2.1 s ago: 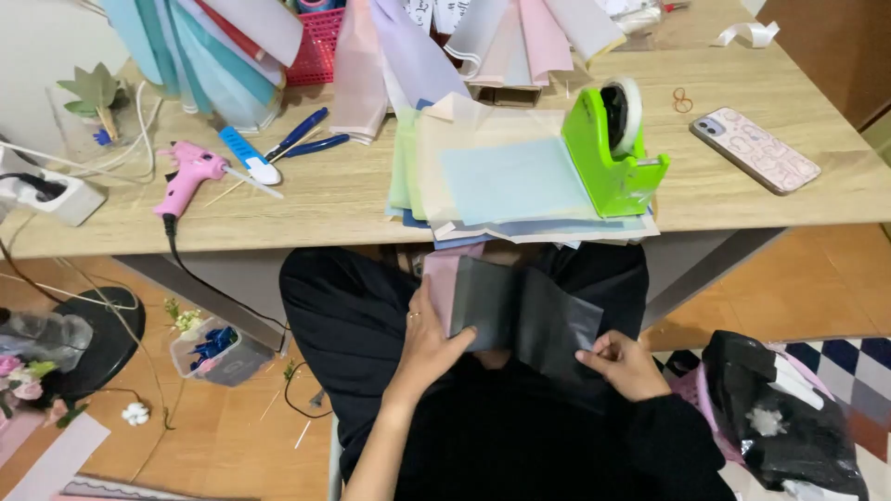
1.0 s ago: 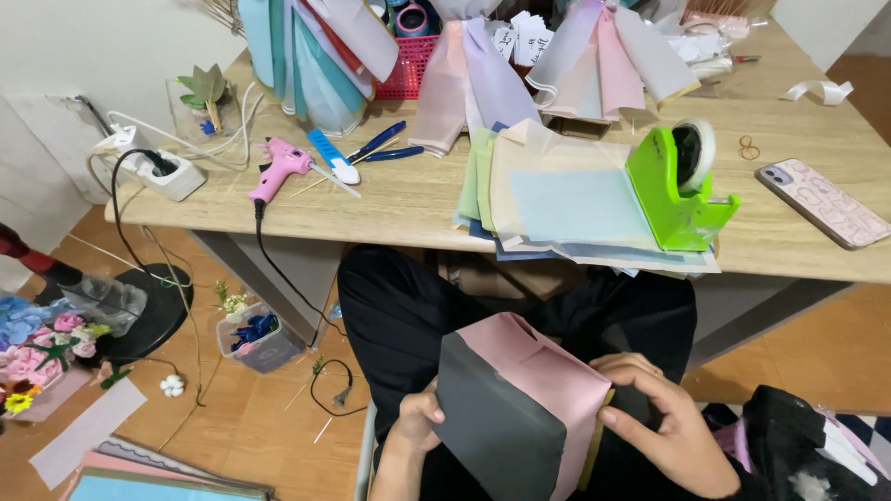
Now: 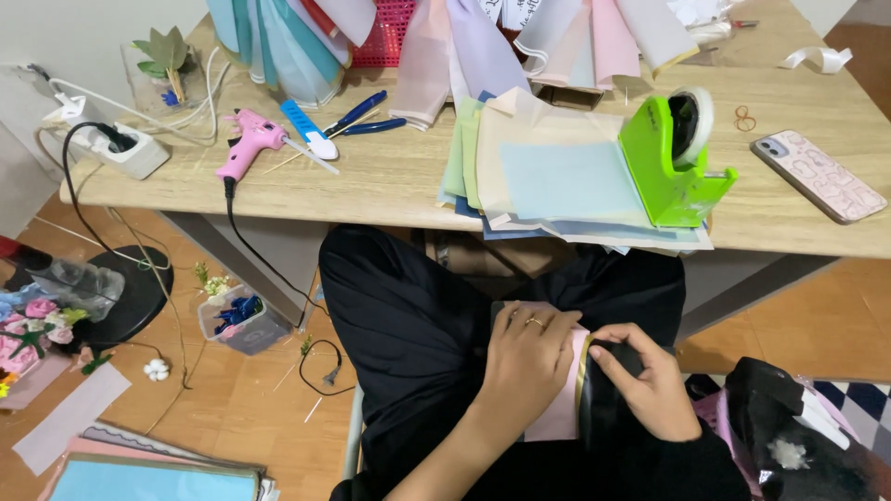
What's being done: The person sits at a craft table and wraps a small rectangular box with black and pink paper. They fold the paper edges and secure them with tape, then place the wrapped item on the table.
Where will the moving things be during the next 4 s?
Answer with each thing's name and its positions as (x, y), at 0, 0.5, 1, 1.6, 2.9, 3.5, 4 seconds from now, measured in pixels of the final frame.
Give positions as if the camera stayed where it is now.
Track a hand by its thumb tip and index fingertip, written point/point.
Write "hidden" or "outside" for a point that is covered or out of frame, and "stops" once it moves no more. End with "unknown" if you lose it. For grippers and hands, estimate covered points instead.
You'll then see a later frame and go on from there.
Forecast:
box wrapped in pink and black paper: (551, 383) (550, 382) (524, 359) (528, 364) (539, 353) stops
black paper sheet with gold edge: (607, 392) (601, 396) (599, 396) (694, 396) (619, 402) (614, 400) (612, 396)
left hand: (566, 333)/(577, 315) (572, 318)/(570, 323) (536, 299)/(535, 296) (533, 312)/(553, 298) (604, 376)/(598, 370) stops
right hand: (594, 350)/(592, 342) (590, 349)/(583, 349) (624, 355)/(617, 352) (739, 347)/(742, 345) (619, 370)/(606, 352) (607, 363)/(598, 359) (611, 363)/(604, 356)

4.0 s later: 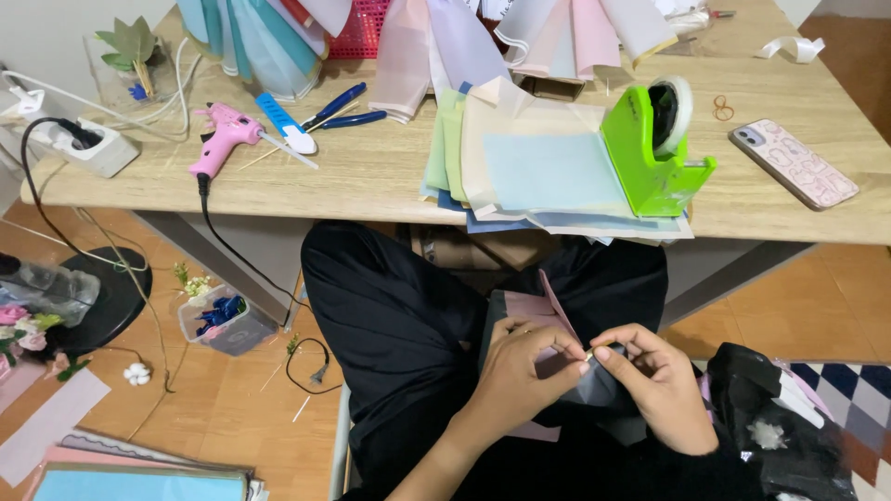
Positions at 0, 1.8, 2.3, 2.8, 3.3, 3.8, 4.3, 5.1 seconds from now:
black paper sheet with gold edge: (599, 384) hidden hidden (611, 305) (611, 364) (606, 350) (619, 352) (596, 365)

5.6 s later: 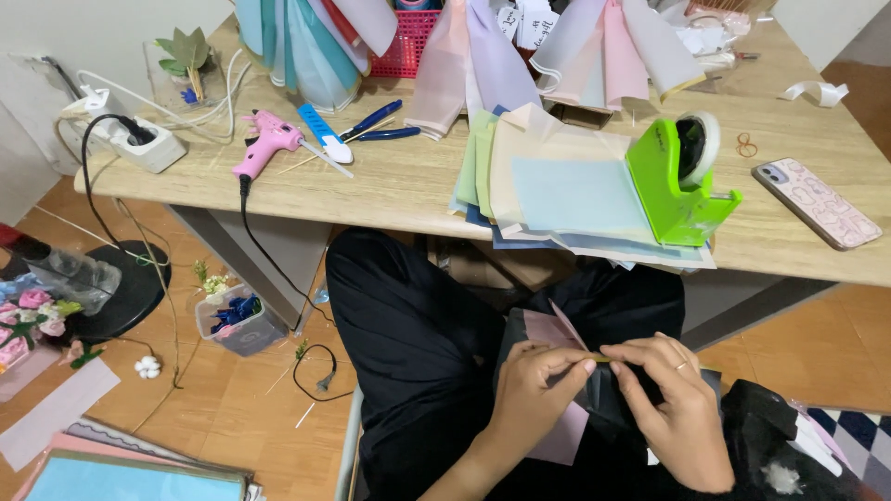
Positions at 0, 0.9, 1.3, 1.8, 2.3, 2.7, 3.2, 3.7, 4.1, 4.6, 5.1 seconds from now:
black paper sheet with gold edge: (613, 395) (606, 396) (605, 396) (603, 397) (604, 400) (603, 398) (607, 407) (605, 408) (623, 388) (572, 351) (563, 346)
left hand: (592, 363)/(601, 361) (589, 359)/(591, 367) (586, 360)/(592, 366) (583, 361)/(592, 367) (591, 362)/(592, 368) (585, 360)/(588, 369) (594, 375)/(597, 379) (590, 375)/(593, 381) (553, 347)/(566, 354) (454, 309)/(470, 323) (485, 311)/(477, 296)
right hand: (616, 366)/(604, 351) (613, 369)/(597, 357) (617, 370)/(597, 357) (616, 370)/(593, 357) (614, 373)/(596, 366) (608, 370)/(591, 357) (607, 373)/(602, 379) (605, 378)/(610, 386) (680, 355)/(675, 322) (661, 380)/(656, 374) (659, 348)/(652, 339)

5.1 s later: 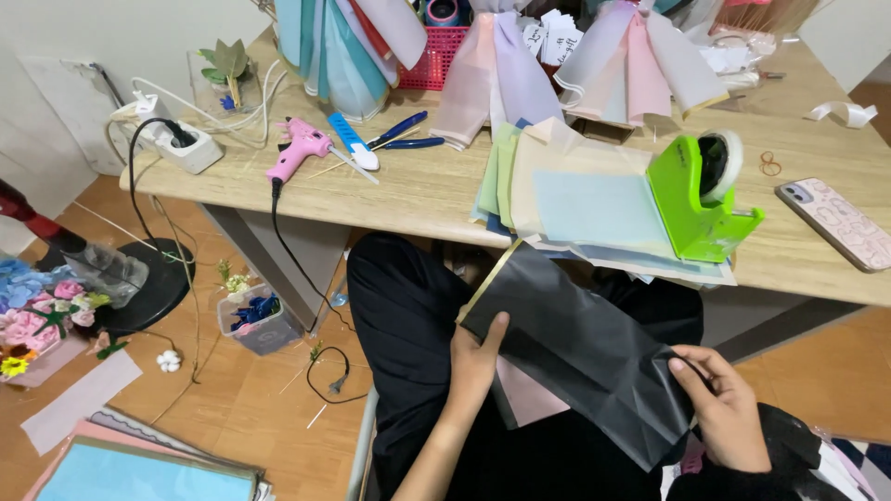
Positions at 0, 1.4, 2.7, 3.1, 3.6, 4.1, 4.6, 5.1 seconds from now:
box wrapped in pink and black paper: (529, 390) (550, 339) (530, 369) stops
black paper sheet with gold edge: (578, 355) (531, 388) (590, 222) (614, 182) (607, 198) (586, 192) (601, 205) (604, 203)
green tape dispenser: (702, 198) (702, 198) (710, 169) (759, 193) (772, 192) (663, 178) (699, 203) (710, 205)
left hand: (502, 316)/(494, 302) (454, 320)/(466, 317) (456, 188)/(461, 183) (515, 177)/(515, 176) (523, 187)/(525, 201) (543, 185)/(547, 223) (532, 194)/(551, 228) (507, 228)/(502, 194)
right hand: (675, 361)/(669, 352) (556, 380)/(559, 334) (710, 238)/(776, 214) (736, 215)/(756, 218) (777, 211)/(790, 218) (643, 212)/(685, 209) (678, 231)/(730, 219) (713, 244)/(793, 233)

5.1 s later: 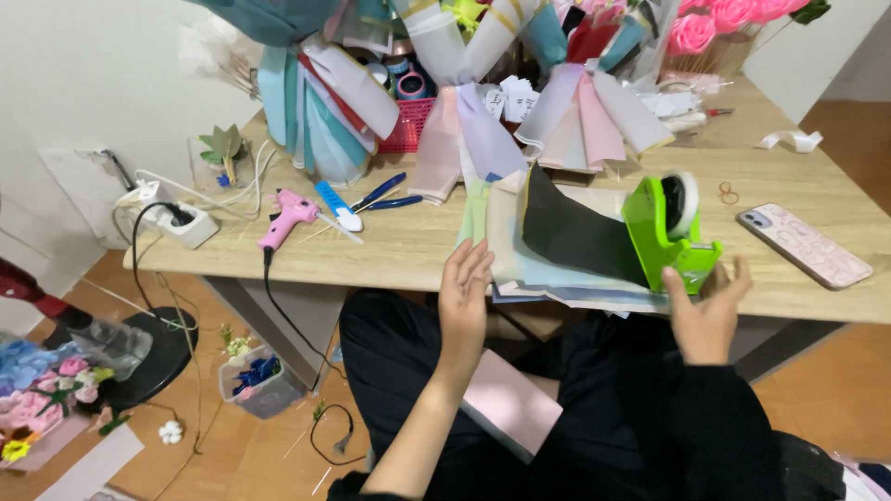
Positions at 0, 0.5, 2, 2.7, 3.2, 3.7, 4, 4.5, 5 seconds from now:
box wrapped in pink and black paper: (507, 405) (491, 397) (522, 434) (502, 446) (497, 428) (495, 459) stops
left hand: (477, 271)/(471, 241) (440, 391)/(448, 382) (471, 400)/(481, 408) (448, 396)/(432, 437) (434, 393)/(450, 416) (478, 410)/(445, 447) (475, 406)/(446, 446) (478, 420)/(446, 454) (479, 418)/(446, 449)
right hand: (670, 271)/(742, 255) (492, 461)/(513, 368) (568, 484)/(564, 387) outside/(536, 408) (540, 473)/(523, 479) (534, 481)/(511, 473) (537, 490)/(528, 476) outside/(511, 490) outside/(513, 495)

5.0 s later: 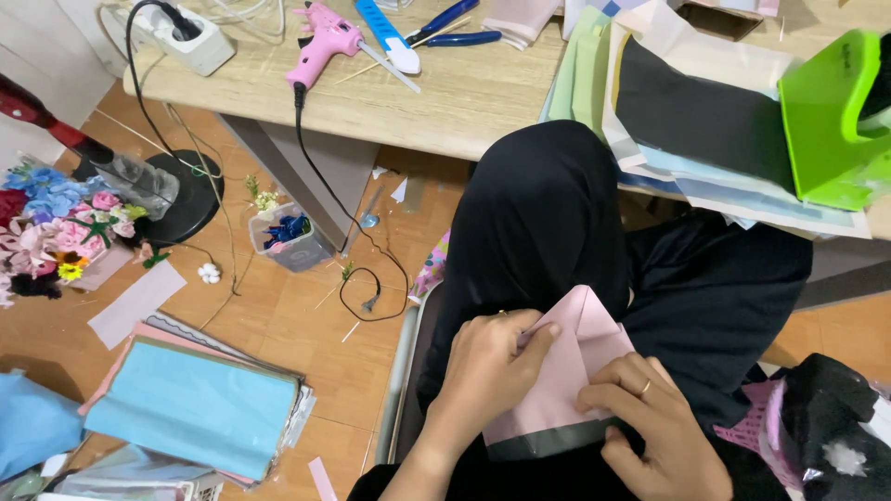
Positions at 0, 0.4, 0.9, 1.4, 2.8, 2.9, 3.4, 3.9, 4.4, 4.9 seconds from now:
box wrapped in pink and black paper: (562, 376) (564, 378) (566, 372) (562, 369) (576, 376) (577, 376) (577, 360) (567, 344) (576, 347) (576, 370)
left hand: (554, 326)/(511, 355) (554, 326)/(512, 356) (551, 321)/(512, 353) (547, 316)/(514, 348) (561, 322)/(526, 352) (559, 322)/(525, 353) (614, 372)/(630, 383) (600, 374)/(599, 387) (586, 369)/(582, 381) (534, 324)/(566, 303)
right hand: (615, 436)/(580, 409) (616, 433)/(585, 413) (622, 427)/(596, 408) (583, 392)/(575, 404) (667, 428)/(666, 449) (666, 428)/(665, 449) (650, 390)/(634, 402) (642, 384)/(634, 399) (666, 394)/(658, 414) (702, 388)/(694, 394)

